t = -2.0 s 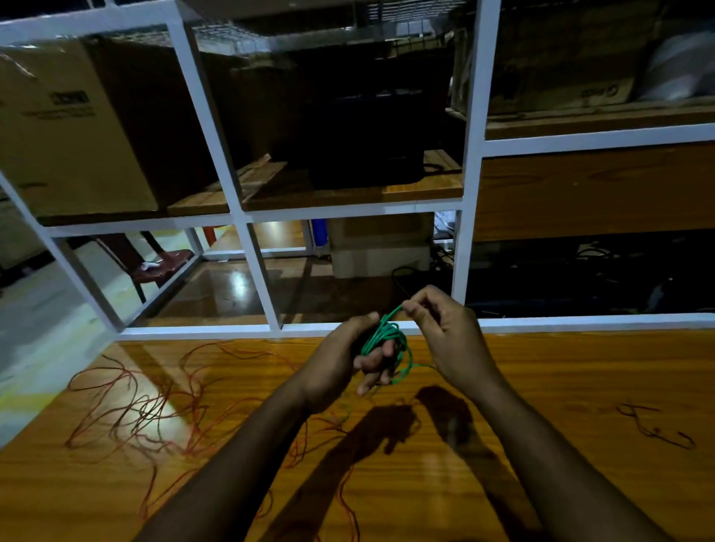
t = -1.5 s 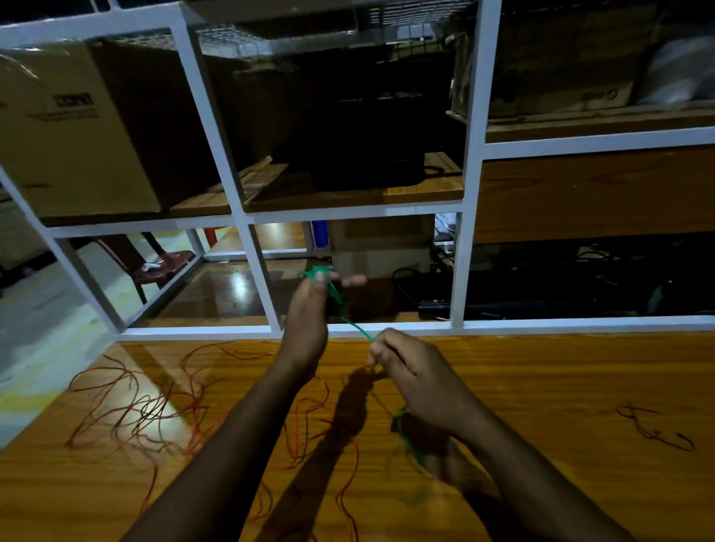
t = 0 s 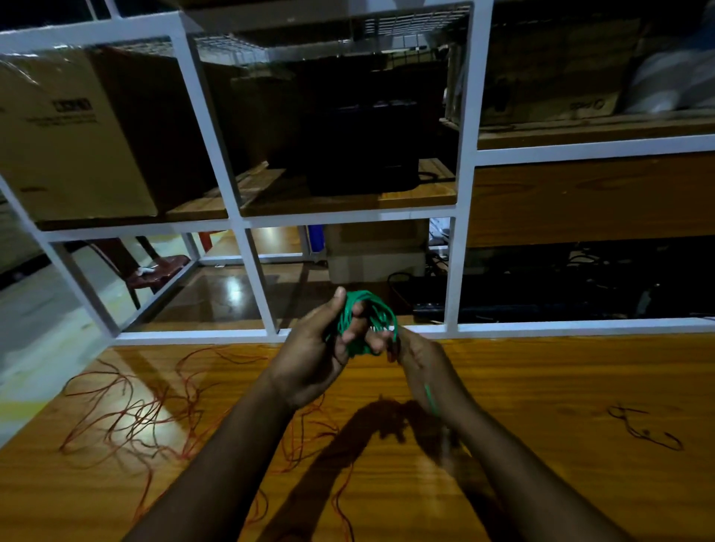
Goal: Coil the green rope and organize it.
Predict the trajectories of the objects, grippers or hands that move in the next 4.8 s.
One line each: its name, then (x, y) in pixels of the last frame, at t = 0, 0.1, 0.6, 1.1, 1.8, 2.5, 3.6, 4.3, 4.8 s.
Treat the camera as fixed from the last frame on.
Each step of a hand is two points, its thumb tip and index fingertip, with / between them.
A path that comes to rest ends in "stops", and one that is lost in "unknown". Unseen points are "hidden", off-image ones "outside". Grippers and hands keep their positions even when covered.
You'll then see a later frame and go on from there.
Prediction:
green rope: (366, 318) (353, 311) (355, 328) (379, 349) (360, 334) (371, 339) (373, 348) (399, 383) (464, 409)
left hand: (345, 290)/(364, 315) (332, 286)/(359, 295) (353, 324)/(365, 346) (375, 331)/(383, 342) (345, 304)/(341, 326) (351, 311)/(341, 335) (376, 321)/(386, 333) (401, 376)/(394, 357) (459, 385)/(456, 391)
right hand: (388, 334)/(382, 349) (372, 355)/(369, 377) (381, 334)/(386, 347) (397, 305)/(397, 325) (376, 318)/(365, 326) (383, 323)/(368, 290) (389, 341)/(379, 316) (411, 366)/(396, 344) (476, 375)/(451, 363)

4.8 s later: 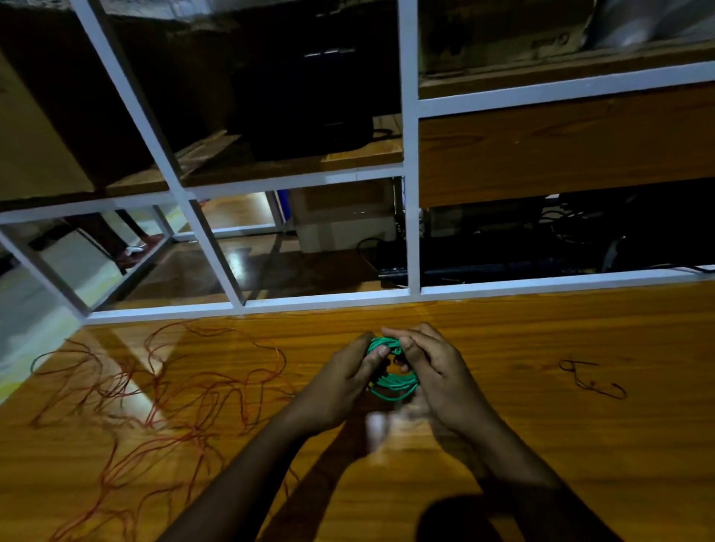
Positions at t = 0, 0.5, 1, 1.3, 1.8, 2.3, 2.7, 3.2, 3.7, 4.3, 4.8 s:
green rope: (391, 370) (409, 384) (384, 377) (364, 361) (349, 354) (352, 376) (365, 382) (394, 380) (478, 368) (502, 360) (505, 371)
left hand: (386, 347)/(389, 353) (401, 365)/(398, 372) (380, 367)/(368, 364) (361, 347)/(359, 330) (344, 333)/(345, 336) (348, 355)/(365, 365) (361, 357)/(377, 366) (390, 357)/(400, 364) (473, 356)/(476, 339) (497, 350)/(504, 337) (496, 345)/(501, 357)
right hand: (403, 337)/(382, 326) (428, 366)/(412, 356) (398, 331)/(386, 336) (372, 329)/(365, 337) (349, 355)/(352, 322) (354, 380)/(350, 327) (378, 390)/(363, 348) (390, 376)/(391, 332) (485, 346)/(468, 326) (518, 332)/(495, 329) (510, 345)/(497, 345)

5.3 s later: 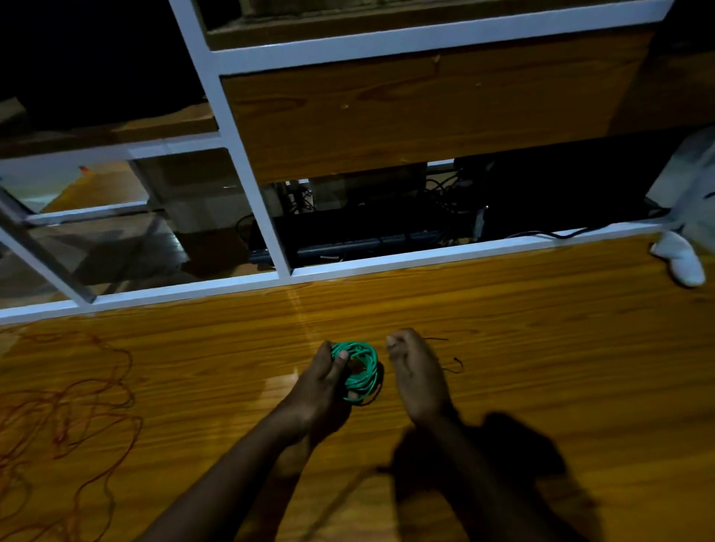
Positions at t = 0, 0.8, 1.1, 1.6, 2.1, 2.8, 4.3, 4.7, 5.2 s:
green rope: (356, 371) (340, 365) (334, 364) (292, 361) (286, 368) (276, 360) (261, 354) (264, 364) (267, 361)
black twist tie: (426, 354) (427, 347) (365, 383) (386, 366) (338, 363) (292, 354) (261, 322) (269, 323) (284, 330)
black twist tie: hidden hidden (365, 405) hidden hidden (378, 376) stops
left hand: (350, 349)/(353, 354) (331, 349)/(335, 355) (323, 348)/(326, 351) (278, 347)/(288, 350) (271, 351)/(283, 350) (267, 347)/(274, 346) (263, 345)/(274, 327) (269, 347)/(284, 328) (266, 347)/(282, 329)
right hand: (385, 339)/(386, 344) (448, 344)/(441, 333) (363, 352)/(356, 343) (394, 356)/(385, 344) (347, 364)/(343, 343) (291, 362)/(291, 345) (266, 345)/(264, 333) (270, 341)/(257, 337) (283, 336)/(275, 330)

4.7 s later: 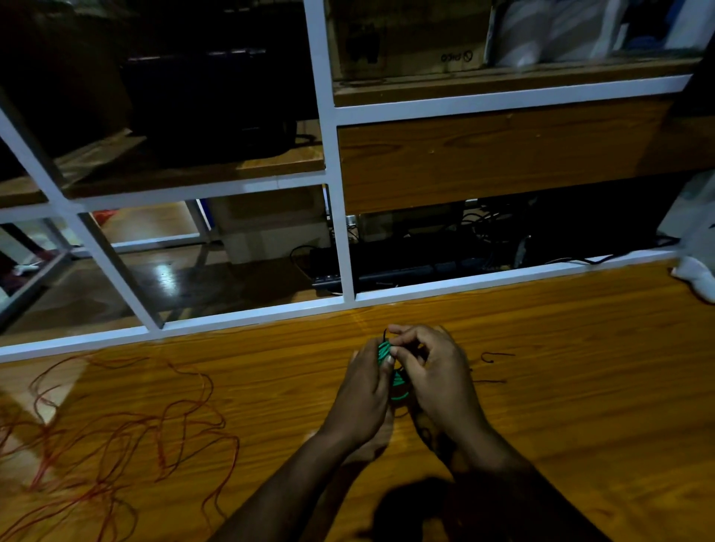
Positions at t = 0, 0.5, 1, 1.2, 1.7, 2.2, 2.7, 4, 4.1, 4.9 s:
green rope: (392, 370) (394, 367) (396, 373) (392, 371) (377, 370) (370, 367) (371, 357) (359, 351) stops
black twist tie: (385, 334) (395, 341) (395, 341) (390, 339) (377, 337) (375, 334) (376, 329) stops
left hand: (393, 354)/(401, 338) (394, 354)/(402, 338) (387, 348)/(399, 344) (383, 348)/(389, 345) (371, 343)/(372, 336) (362, 346)/(362, 338) (358, 340)/(356, 333) (356, 330)/(357, 326) (357, 331)/(358, 327) (360, 335)/(360, 330)
right hand: (395, 349)/(393, 343) (405, 344)/(400, 339) (407, 345)/(403, 338) (399, 342)/(396, 334) (384, 340)/(380, 331) (373, 347)/(384, 333) (380, 339)/(388, 328) (374, 333)/(385, 320) (374, 333)/(383, 320) (380, 339)/(386, 325)

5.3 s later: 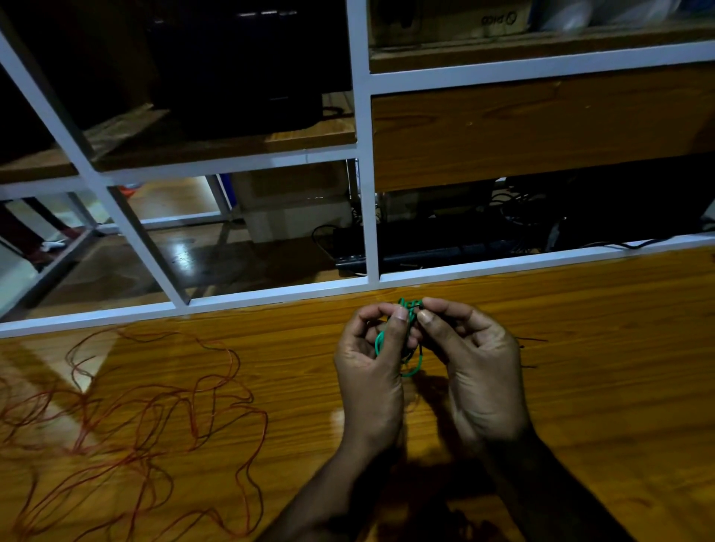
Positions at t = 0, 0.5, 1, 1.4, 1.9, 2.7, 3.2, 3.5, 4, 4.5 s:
green rope: (403, 335) (399, 335) (396, 337) (393, 335) (402, 352) (401, 369) (411, 367) (411, 360) (403, 358) (386, 333)
black twist tie: (414, 305) (409, 307) (410, 313) (420, 318) (421, 317) (418, 334) (412, 323) (410, 322) (393, 324) (382, 312)
left hand: (402, 316)/(400, 311) (401, 315)/(404, 312) (394, 311)/(404, 310) (404, 322)/(400, 299) (409, 333)/(410, 322) (414, 356)/(410, 342) (417, 343)/(416, 335) (417, 338)/(416, 329) (403, 333)/(404, 332) (382, 330)/(380, 333)
right hand: (422, 319)/(425, 302) (416, 318)/(414, 304) (418, 315)/(416, 310) (427, 309)/(422, 310) (431, 296)/(423, 302) (423, 312)/(416, 318) (423, 316)/(420, 313) (427, 336)/(421, 337) (420, 336)/(412, 339) (395, 321)/(396, 325)

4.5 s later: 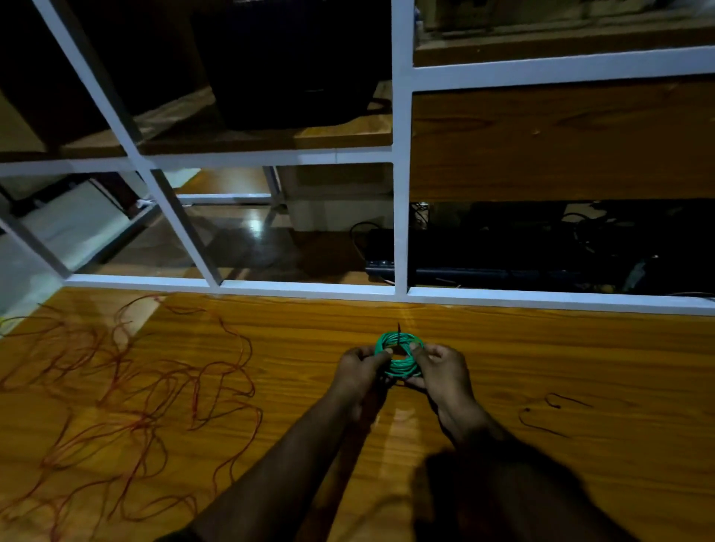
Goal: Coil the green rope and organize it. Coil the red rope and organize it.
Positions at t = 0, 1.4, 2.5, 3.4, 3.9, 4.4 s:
green rope: (399, 355) (391, 329) stops
red rope: (136, 405) (64, 438) (109, 395) (113, 412) (55, 404) (48, 429)
black twist tie: (399, 332) (388, 311) stops
left hand: (392, 353)/(391, 355) (173, 378)/(184, 373) (88, 369)/(103, 368) (86, 311)/(93, 325) (153, 313)/(170, 339) (183, 390)/(193, 407)
right hand: (410, 345)/(412, 348) (206, 379)/(200, 375) (210, 351)/(214, 359) (307, 358)/(312, 338) (185, 359)/(175, 343) (269, 343)/(282, 331)

